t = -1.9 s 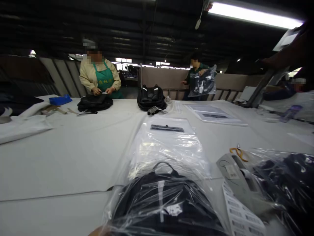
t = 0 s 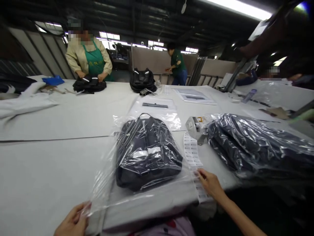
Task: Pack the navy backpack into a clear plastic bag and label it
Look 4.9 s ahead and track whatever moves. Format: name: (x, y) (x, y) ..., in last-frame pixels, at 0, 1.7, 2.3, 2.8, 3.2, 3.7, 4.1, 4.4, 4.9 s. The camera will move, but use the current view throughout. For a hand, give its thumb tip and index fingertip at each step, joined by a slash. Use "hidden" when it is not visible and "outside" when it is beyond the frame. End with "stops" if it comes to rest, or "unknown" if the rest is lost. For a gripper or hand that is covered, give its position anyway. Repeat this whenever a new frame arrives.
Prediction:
clear plastic bag: (145, 164) (149, 173) (148, 165) (148, 164) (149, 164) (148, 162) (148, 160) (148, 160) (148, 157)
left hand: (91, 204)/(90, 205) outside/(64, 231) (137, 204)/(141, 201) (143, 206)/(143, 204) (141, 211)/(148, 198) (143, 207)/(145, 200) (140, 196)/(141, 198) (139, 201)/(142, 200) (139, 194)/(141, 196)

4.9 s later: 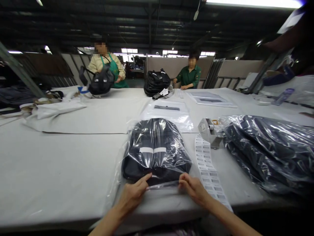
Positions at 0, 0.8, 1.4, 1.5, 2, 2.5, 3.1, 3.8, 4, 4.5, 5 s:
left hand: (145, 188)/(147, 190) (150, 174)/(169, 170) (147, 173)/(166, 167) (148, 173)/(166, 168) (148, 177)/(158, 171) (113, 226)/(119, 190) (108, 176)/(112, 183) (165, 189)/(168, 182) (166, 184)/(171, 172) (159, 177)/(174, 172) unknown
right hand: (181, 183)/(180, 187) (175, 160)/(179, 173) (200, 166)/(200, 175) (203, 163)/(203, 171) (158, 179)/(154, 167) (159, 171)/(157, 172) (160, 171)/(157, 171) (160, 160)/(157, 163) (174, 149)/(167, 151) (213, 137)/(211, 138) (216, 132)/(219, 134)

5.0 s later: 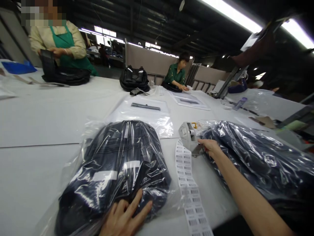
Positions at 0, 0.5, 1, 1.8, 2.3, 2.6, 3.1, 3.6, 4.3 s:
navy backpack: (119, 172) (119, 171) (120, 173) (119, 171) (122, 173) (119, 176) (116, 178) (114, 180) (116, 178)
clear plastic bag: (118, 175) (118, 175) (118, 178) (118, 176) (119, 178) (118, 180) (112, 182) (110, 186) (115, 182)
piece of clear tape: (197, 137) (199, 153) (174, 204) (154, 176) hidden hidden hidden hidden hidden
right hand: (196, 140)/(198, 142) (199, 155)/(201, 159) (181, 206)/(178, 210) (157, 187)/(158, 175) (142, 197)/(140, 191) (113, 232)/(94, 219) (96, 223)/(91, 217) (99, 229)/(92, 227) outside

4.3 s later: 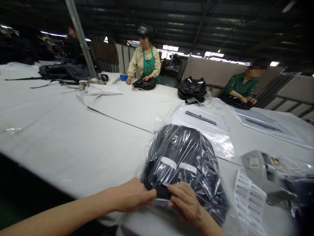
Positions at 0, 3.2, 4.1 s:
navy backpack: (184, 167) (187, 170) (176, 164)
clear plastic bag: (183, 169) (186, 171) (176, 165)
left hand: (146, 201)/(150, 201) (154, 177)/(157, 167) (150, 177)/(154, 168)

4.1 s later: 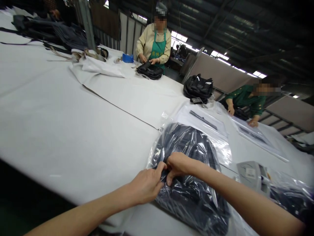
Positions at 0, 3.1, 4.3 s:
navy backpack: (190, 172) (231, 213) (203, 189)
clear plastic bag: (190, 172) (237, 218) (207, 196)
strip of barcode labels: (255, 217) (255, 217) outside
left hand: (162, 183)/(165, 173) outside/(219, 199) outside
right hand: (168, 185)/(173, 173) outside/(243, 220) outside

